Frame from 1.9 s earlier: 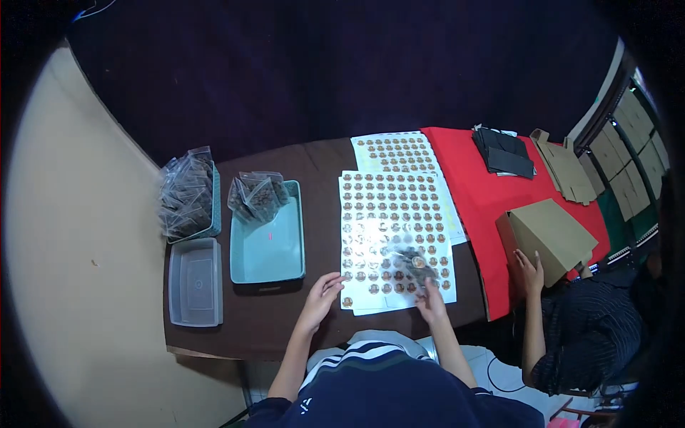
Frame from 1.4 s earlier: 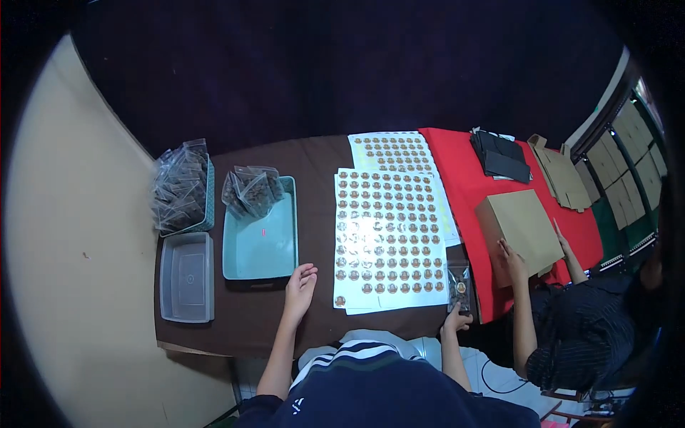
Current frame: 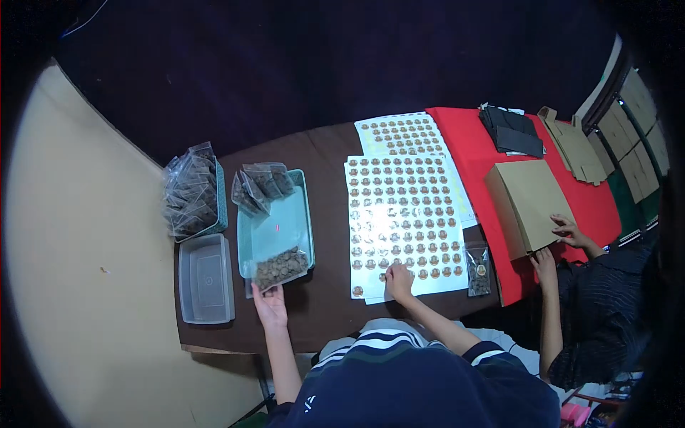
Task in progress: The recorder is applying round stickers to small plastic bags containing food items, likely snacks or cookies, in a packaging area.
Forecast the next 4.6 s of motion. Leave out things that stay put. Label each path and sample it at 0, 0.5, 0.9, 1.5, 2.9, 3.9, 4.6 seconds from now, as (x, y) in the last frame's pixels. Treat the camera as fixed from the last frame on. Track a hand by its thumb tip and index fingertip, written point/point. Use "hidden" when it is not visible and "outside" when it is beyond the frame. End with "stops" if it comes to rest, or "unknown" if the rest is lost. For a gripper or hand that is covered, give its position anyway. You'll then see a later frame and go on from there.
clear zip bag of snacks: (278, 269) (356, 278) (367, 265) (377, 269) (372, 268) stops
round gold sticker: (383, 277) (390, 254) (395, 249) (374, 286) (370, 285) stops
left hand: (252, 285)/(258, 276) (319, 272)/(339, 265) (365, 274)/(359, 256) (374, 285)/(367, 260) (378, 284)/(368, 261) (366, 272)/(367, 259) (364, 270)/(365, 268)
right hand: (389, 272)/(391, 274) (390, 267)/(391, 258) (398, 268)/(405, 250) (390, 276)/(389, 270) (382, 272)/(391, 261) (382, 268)/(382, 259) (376, 266)/(384, 264)

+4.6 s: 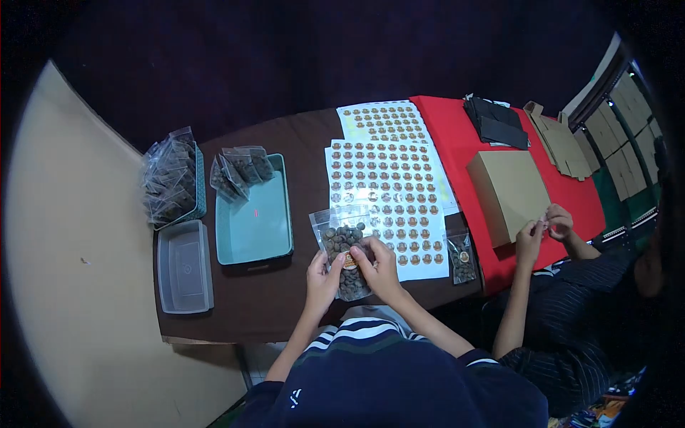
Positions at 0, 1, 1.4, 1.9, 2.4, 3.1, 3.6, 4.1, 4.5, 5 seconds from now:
clear zip bag of snacks: (346, 253) (347, 248) (340, 261) (341, 272) (315, 260) (350, 266) (334, 260) (316, 259) (289, 259) (351, 250)
round gold sticker: (349, 260) (351, 255) (345, 269) (328, 270) (309, 272) hidden hidden hidden hidden (356, 253)
left hand: (342, 255)/(343, 253) (344, 257)/(344, 252) (313, 240)/(314, 236) (336, 254)/(335, 251) (296, 236)/(294, 237) (337, 254)/(338, 250) (327, 254)/(328, 255) (290, 241)/(296, 245) (250, 236)/(260, 241) (292, 238)/(296, 225)
right hand: (354, 251)/(362, 250) (357, 256)/(359, 246) (353, 268)/(355, 252) (347, 261)/(353, 256) (342, 263)/(350, 261) (343, 264)/(349, 250) (337, 266)/(343, 260) (339, 273)/(345, 269) (363, 261)/(365, 258) (385, 264)/(382, 255)

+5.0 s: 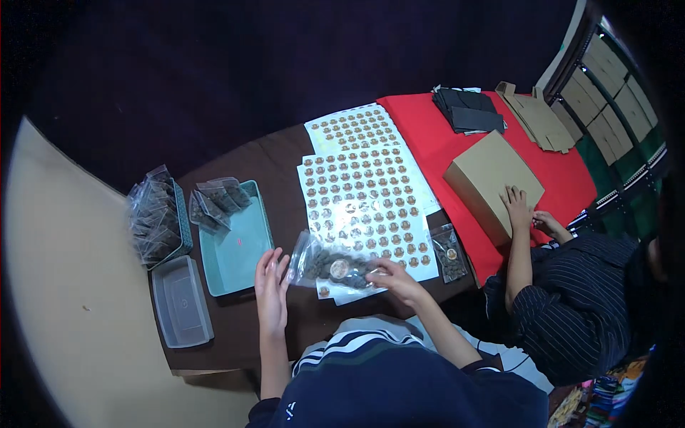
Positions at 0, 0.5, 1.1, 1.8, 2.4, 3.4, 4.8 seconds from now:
clear zip bag of snacks: (334, 266) (437, 258) (441, 261) stops
clear zip bag of snacks: hidden hidden hidden (216, 206) (237, 247) (312, 267) (320, 265)
round gold sticker: (339, 269) (394, 265) (439, 261) stops
round gold sticker: hidden (361, 271) (361, 271) (361, 271) (363, 272) hidden (309, 291)
left hand: (271, 265)/(274, 252) (284, 273)/(285, 265) (275, 274)/(274, 267) (231, 213)/(216, 208) (231, 266)/(215, 258) (299, 276)/(276, 257) (333, 289)/(315, 268)
right hand: (369, 276)/(367, 265) (440, 277)/(451, 279) (452, 275)/(469, 270) (378, 287)/(379, 278) (367, 277)/(369, 269) (330, 279)/(334, 280) (335, 273)/(338, 264)

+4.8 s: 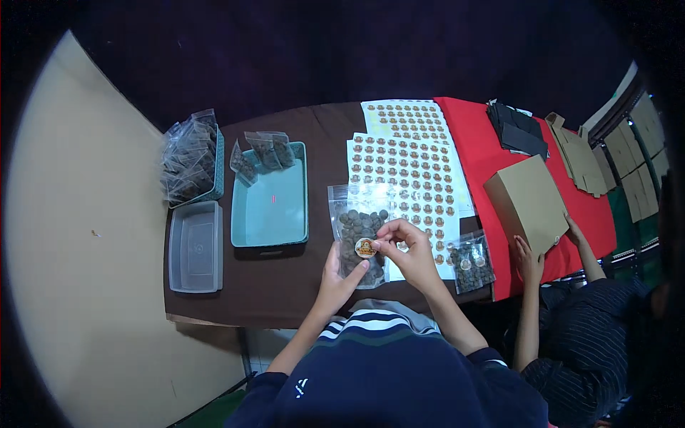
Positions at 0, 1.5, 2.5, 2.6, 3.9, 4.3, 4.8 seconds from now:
left hand: (367, 262)/(353, 237) (354, 247)/(349, 236) (359, 239)/(360, 240) (359, 240)/(360, 241) (355, 243)/(355, 246) (359, 247)/(360, 245) (359, 254)/(360, 251)
right hand: (375, 245)/(380, 237) (367, 244)/(376, 228) (372, 240)/(374, 235) (373, 240)/(375, 236) (361, 257)/(366, 240) (370, 250)/(367, 240) (370, 248)/(369, 243)

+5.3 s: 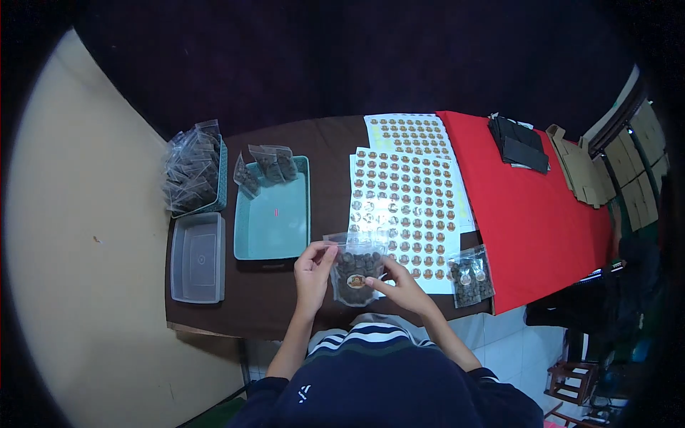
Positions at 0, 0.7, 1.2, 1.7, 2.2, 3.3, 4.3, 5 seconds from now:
clear zip bag of snacks: (355, 270) (349, 271) (344, 272) (350, 260) (362, 237) (338, 276) (333, 264) (422, 268)
round gold sticker: (356, 281) (344, 282) (339, 284) (349, 268) hidden hidden hidden hidden
left hand: (336, 252)/(338, 244) (341, 260)/(341, 255) (330, 257)/(330, 253) (330, 252)/(331, 246) (367, 270)/(361, 252) (324, 257)/(326, 263) (295, 234)/(307, 246) (301, 236)/(305, 224)
right hand: (369, 280)/(373, 260) (364, 264)/(369, 260) (375, 259)/(379, 257) (381, 249)/(383, 246) (366, 263)/(368, 253) (340, 277)/(350, 272) (359, 282)/(361, 275) (423, 286)/(443, 274)

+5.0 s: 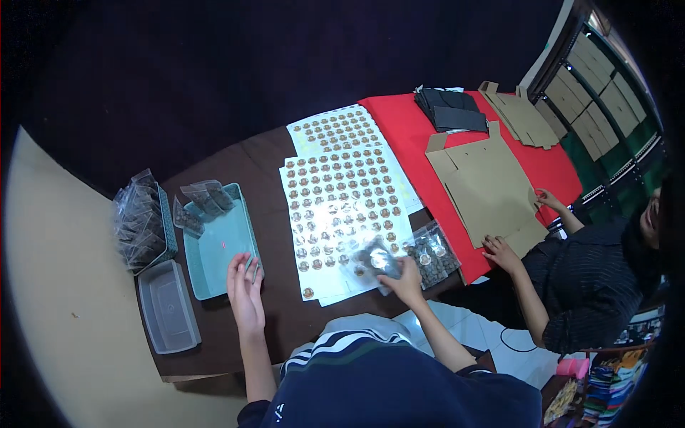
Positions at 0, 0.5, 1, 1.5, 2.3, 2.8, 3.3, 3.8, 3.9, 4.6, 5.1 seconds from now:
clear zip bag of snacks: (376, 262) (410, 265) (410, 265) (410, 271) stops
clear zip bag of snacks: (187, 219) (187, 219) (187, 219) (184, 214) (217, 272) (245, 282) (249, 286) (269, 291) (269, 293) (294, 281) (298, 280)
round gold sticker: (360, 272) (360, 272) (360, 272) (360, 272) (360, 272) (360, 272) (357, 270) (357, 273) (358, 274) (322, 270) (295, 289)
left hand: (239, 267)/(241, 253) (251, 276)/(251, 267) (264, 270)/(261, 263) (197, 222)/(180, 217) (202, 273)/(198, 269) (236, 287)/(248, 275) (235, 291)/(249, 278) (253, 292)/(267, 280) (253, 294)/(267, 282) (303, 292)/(294, 275) (301, 295)/(294, 273)
right hand: (382, 279)/(399, 262) (409, 284)/(421, 261) (391, 284)/(404, 261) (374, 301)/(379, 277) (358, 270)/(361, 264) (359, 271)/(361, 267) (362, 268)/(365, 265) (364, 274)/(365, 270) (365, 273)/(366, 270) (337, 261)/(334, 256) (315, 281)/(316, 274)

